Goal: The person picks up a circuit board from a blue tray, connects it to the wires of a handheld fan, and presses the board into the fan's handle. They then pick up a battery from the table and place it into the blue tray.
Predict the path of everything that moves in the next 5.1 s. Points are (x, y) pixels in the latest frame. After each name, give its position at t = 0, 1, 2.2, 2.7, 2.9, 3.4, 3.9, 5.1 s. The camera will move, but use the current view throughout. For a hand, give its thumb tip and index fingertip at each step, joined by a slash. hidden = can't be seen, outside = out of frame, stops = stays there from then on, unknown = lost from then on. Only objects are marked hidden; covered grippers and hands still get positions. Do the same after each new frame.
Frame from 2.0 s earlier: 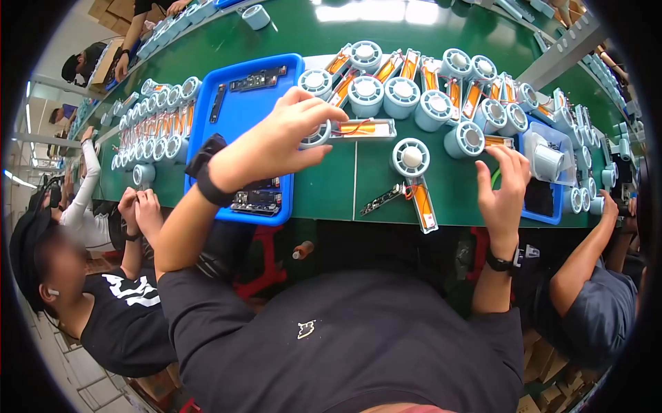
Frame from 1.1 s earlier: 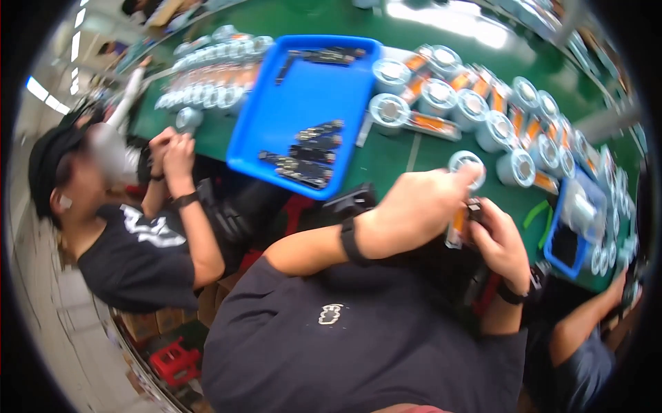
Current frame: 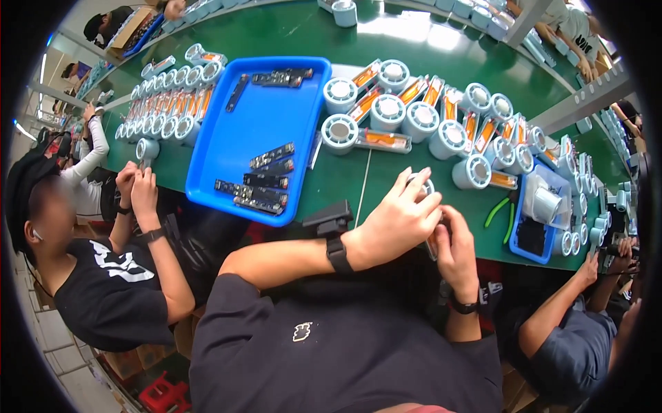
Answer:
light blue handheld fan: (422, 201) (424, 206) (427, 204) (407, 48) (408, 47) (424, 53) stops
light blue handheld fan: (356, 136) (356, 136) (356, 136) (356, 136) (356, 136) (355, 137) (412, 213) (415, 195)
black circuit board: (442, 220) (450, 225) (439, 231) (423, 53) (427, 50) (446, 58) (446, 58) hidden
left hand: (425, 220)/(428, 211) (413, 220)/(423, 211) (404, 223)/(413, 215) (402, 50)/(402, 49) (403, 49)/(407, 46) (354, 144)/(353, 111) (405, 210)/(433, 201) (380, 242)/(388, 215)
right hand: (439, 226)/(440, 208) (440, 232)/(444, 213) (445, 235)/(439, 222) (460, 226)/(450, 224) (461, 226)/(452, 224) (457, 227)/(450, 224) (463, 227)/(455, 224) (412, 252)/(400, 239)

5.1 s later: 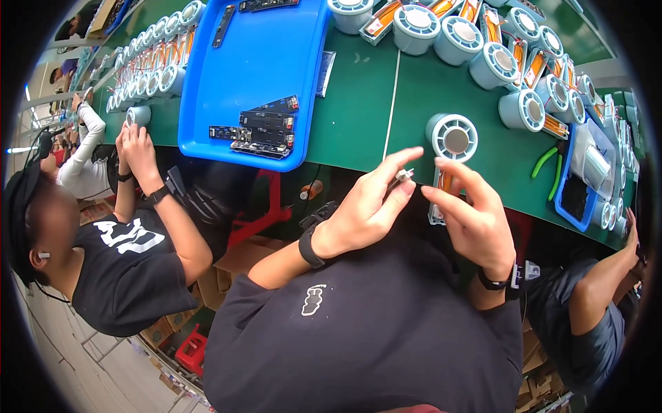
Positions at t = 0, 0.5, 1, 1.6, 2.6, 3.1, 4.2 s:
black circuit board: (401, 178) (422, 154) (421, 152) (428, 155) (411, 170) (435, 142) hidden
left hand: (410, 188)/(420, 154) (418, 163)/(432, 138) (420, 164)/(435, 134) (429, 165)/(439, 140) (423, 182)/(440, 159) (425, 155)/(452, 129) (438, 143)/(464, 125)
right hand: (449, 203)/(436, 187) (445, 156)/(440, 143) (442, 159)/(437, 148) (442, 152)/(446, 148) (454, 175)/(467, 149) (460, 143)/(459, 129) (451, 148)/(449, 134)

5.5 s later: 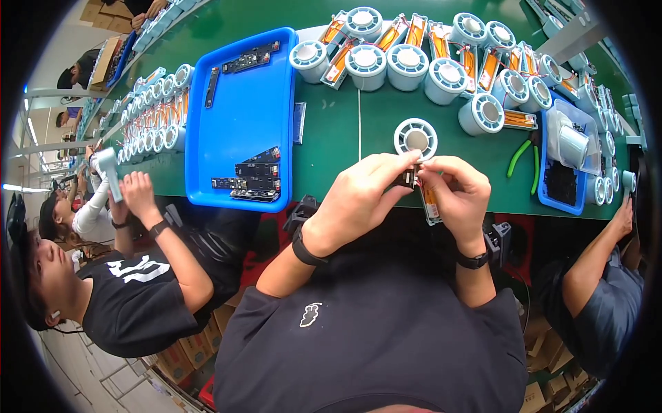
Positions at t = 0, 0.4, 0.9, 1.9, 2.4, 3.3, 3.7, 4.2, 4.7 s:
black circuit board: (407, 179) (410, 176) (415, 179) (410, 183) (417, 178) (407, 208) (448, 187) (451, 168) (451, 174)
left hand: (403, 192)/(417, 154) (407, 190)/(411, 157) (408, 186)/(414, 168) (410, 191)/(418, 173) (410, 189)/(417, 171) (409, 201)/(404, 188) (430, 173)/(440, 161) (437, 173)/(438, 167) (421, 171)/(419, 165)
right hand: (424, 175)/(426, 164) (423, 172)/(426, 169) (422, 172)/(426, 175) (422, 180)/(433, 179) (422, 177)/(430, 175) (423, 200)/(439, 190) (436, 200)/(443, 180) (455, 173)/(459, 159) (451, 180)/(453, 162)

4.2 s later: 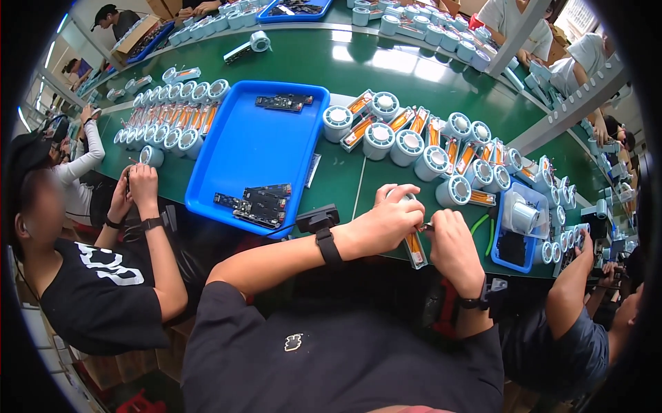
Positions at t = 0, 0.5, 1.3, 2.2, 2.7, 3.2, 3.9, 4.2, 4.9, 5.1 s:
light blue handheld fan: (405, 217) (402, 214) (404, 218) (403, 217) (406, 216) (374, 62) (375, 70) stops
light blue handheld fan: (178, 75) (178, 75) (178, 75) (178, 75) (178, 75) (178, 75) (270, 37) (398, 215) (406, 211) (406, 211)
black circuit board: (427, 227) (426, 231) (417, 232) (412, 232) (418, 235) (396, 65) (395, 72) stops
left hand: (412, 233)/(414, 228) (400, 229)/(400, 224) (394, 226)/(394, 224) (398, 232)/(396, 226) (396, 235)/(396, 231) (371, 71)/(375, 71) (268, 54)/(268, 41) (386, 242)/(393, 243) (266, 193)/(268, 187) (271, 190)/(275, 184)
right hand: (426, 234)/(431, 224) (422, 240)/(426, 226) (407, 238)/(415, 222) (418, 243)/(418, 225) (422, 242)/(418, 230) (440, 235)/(428, 237) (434, 236)/(427, 240) (439, 235)/(431, 238) (428, 250)/(425, 232) (400, 252)/(408, 232)

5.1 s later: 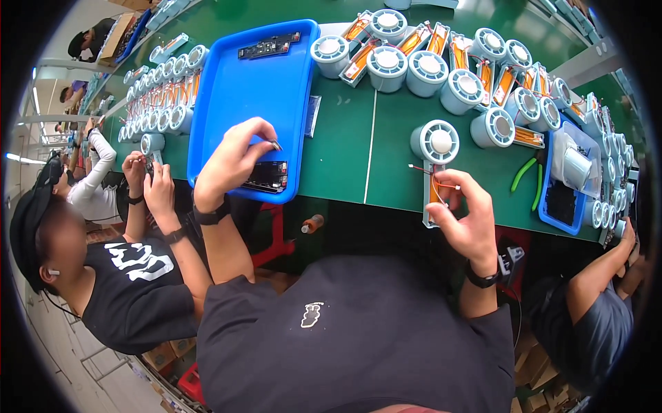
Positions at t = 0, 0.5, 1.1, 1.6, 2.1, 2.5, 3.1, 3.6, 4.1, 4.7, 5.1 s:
black circuit board: (269, 146) (403, 162) (422, 166) (422, 165) (424, 171) (425, 175) (424, 172) (421, 178) (409, 176) (393, 174) (401, 177)
left hand: (272, 146)/(275, 139) (392, 170)/(400, 154) (416, 176)/(430, 153) (418, 181)/(427, 153) (418, 177)/(432, 161) (418, 179)/(433, 165) (422, 184)/(431, 162) (418, 190)/(430, 170) (418, 180)/(435, 170) (403, 188)/(415, 158) (411, 194)/(420, 167)
right hand: (429, 206)/(439, 179) (457, 159)/(460, 154) (430, 166)/(432, 161) (431, 166)/(433, 160) (433, 167)/(435, 162) (440, 174)/(440, 169) (437, 172)/(439, 168) (426, 170)/(441, 168) (429, 173)/(443, 176) (451, 168)/(456, 168) (433, 172)/(431, 163)

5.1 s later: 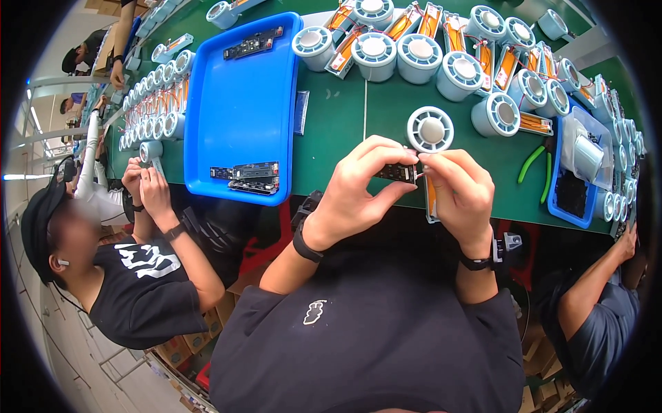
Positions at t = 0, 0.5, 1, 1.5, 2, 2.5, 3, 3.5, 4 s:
black circuit board: (396, 172) (400, 175) (406, 180) (411, 179) (410, 189) (399, 187) (399, 136) (389, 127) (390, 129)
left hand: (408, 190)/(415, 161) (409, 191)/(415, 163) (409, 193)/(415, 167) (411, 190)/(418, 168) (400, 190)/(410, 176) (396, 195)/(401, 179) (409, 180)/(415, 163) (406, 177)/(413, 166) unknown
right hand: (430, 165)/(427, 156) (426, 173)/(421, 166) (427, 177)/(424, 170) (427, 180)/(422, 170) (419, 178)/(413, 167) (422, 173)/(411, 165) (426, 174)/(425, 157) (424, 171)/(427, 155) (422, 172)/(431, 155)

